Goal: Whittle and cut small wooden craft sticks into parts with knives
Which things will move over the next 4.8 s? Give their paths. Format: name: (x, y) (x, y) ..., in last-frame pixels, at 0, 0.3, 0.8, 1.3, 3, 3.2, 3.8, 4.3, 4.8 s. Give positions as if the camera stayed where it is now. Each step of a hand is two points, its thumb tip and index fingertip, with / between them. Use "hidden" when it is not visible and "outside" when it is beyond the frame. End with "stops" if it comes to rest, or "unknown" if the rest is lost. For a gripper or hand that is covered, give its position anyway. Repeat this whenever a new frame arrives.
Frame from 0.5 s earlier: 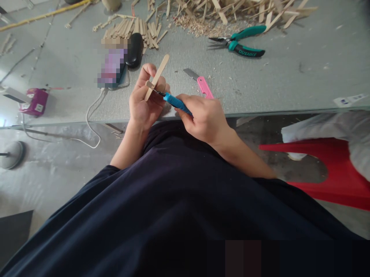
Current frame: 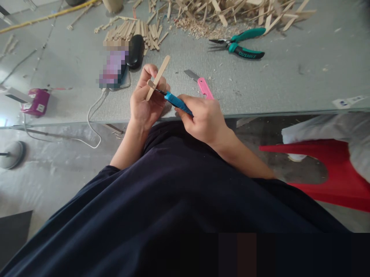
blue utility knife: (177, 103) (175, 102) (178, 102) (179, 102) (179, 101) (204, 80) (207, 69) (225, 65) (241, 60)
wooden craft stick with a slot: (158, 78) (156, 76) (160, 78) (159, 77) (156, 76) (159, 78) (179, 95) (193, 85) (202, 85)
narrow slotted wooden craft stick: (151, 85) (149, 81) (154, 82) (152, 80) (149, 78) (151, 82) (174, 102) (182, 89) (161, 96)
left hand: (154, 78)/(150, 77) (151, 75)/(150, 78) (154, 75)/(152, 78) (149, 72)/(152, 78) (152, 73)/(150, 81) (154, 75)/(155, 80) (173, 86)/(165, 84) (178, 76)/(165, 78) (162, 88)/(155, 93)
right hand: (178, 108)/(175, 105) (175, 109)/(172, 104) (178, 110)/(175, 107) (179, 109)/(176, 105) (180, 108)/(177, 107) (184, 94)/(190, 98) (181, 78)/(181, 94) (200, 67)/(196, 80) (199, 72)/(202, 85)

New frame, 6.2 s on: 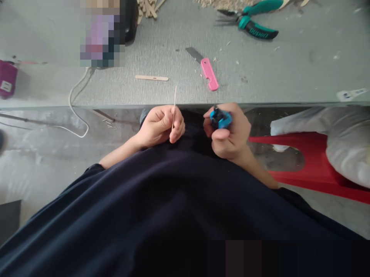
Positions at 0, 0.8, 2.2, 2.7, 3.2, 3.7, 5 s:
blue utility knife: hidden (198, 129) (201, 131) (201, 130) (201, 137) (199, 137) (199, 133)
wooden craft stick with a slot: (174, 112) (177, 121) (185, 125) (183, 124) (184, 130) (183, 128) (182, 126)
left hand: (174, 107)/(173, 129) (183, 129)/(162, 137) (190, 136)/(172, 136) (189, 131)/(170, 136) (193, 135)/(181, 143) (195, 130)/(179, 143) (192, 133)/(171, 136)

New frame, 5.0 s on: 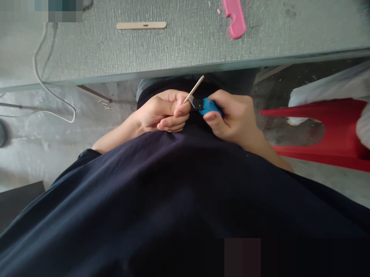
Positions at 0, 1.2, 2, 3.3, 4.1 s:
left hand: (201, 107)/(172, 114) (200, 103)/(177, 116) (200, 103)/(178, 119) (202, 94)/(187, 112) (197, 89)/(185, 112)
right hand: (200, 119)/(206, 115) (202, 120)/(205, 117) (202, 121)/(207, 118) (209, 113)/(209, 112) (202, 112)/(210, 113)

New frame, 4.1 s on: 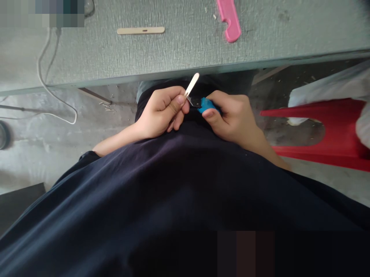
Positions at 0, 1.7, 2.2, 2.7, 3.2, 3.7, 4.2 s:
blue utility knife: (208, 105) outside outside (226, 2) (222, 7) outside outside
wooden craft stick with a slot: (186, 95) outside outside outside outside outside outside
left hand: (195, 91)/(184, 113) outside/(187, 14) outside/(183, 16) outside/(180, 24) outside/(183, 26) outside/(178, 20) outside/(180, 19)
right hand: (200, 113)/(208, 114) outside/(217, 25) unknown

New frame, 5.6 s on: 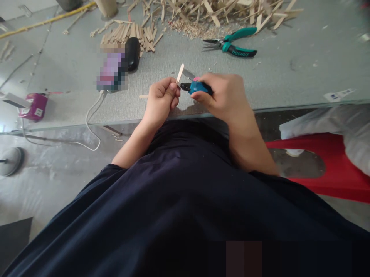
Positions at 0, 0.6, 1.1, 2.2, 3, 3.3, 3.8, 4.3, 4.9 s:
left hand: (179, 75)/(177, 96) (176, 74)/(177, 95) (180, 77)/(181, 94) (179, 79)/(181, 96) (180, 81)/(185, 96) (178, 77)/(183, 96) (178, 77)/(181, 96) (177, 77)/(178, 94) (179, 79)/(174, 98)

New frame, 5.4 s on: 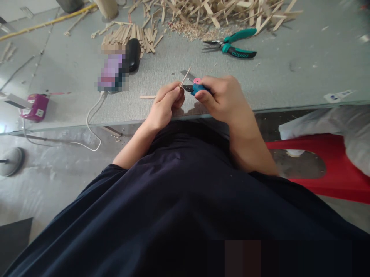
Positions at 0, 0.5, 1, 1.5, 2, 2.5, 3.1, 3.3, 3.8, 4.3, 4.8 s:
left hand: (182, 81)/(171, 102) (179, 78)/(170, 99) (177, 78)/(170, 98) (182, 79)/(172, 101) (181, 82)/(177, 104) (179, 78)/(175, 99) (178, 77)/(175, 98) (178, 79)/(176, 98) (181, 80)/(177, 101) (176, 76)/(172, 99) (179, 80)/(173, 101)
right hand: (194, 96)/(191, 97) (190, 96)/(198, 85) (193, 95)/(195, 86) (194, 95)/(194, 93) (197, 94)/(194, 99) (193, 95)/(201, 83) (198, 91)/(194, 90) (200, 91)/(194, 92) (196, 94)/(197, 95) stops

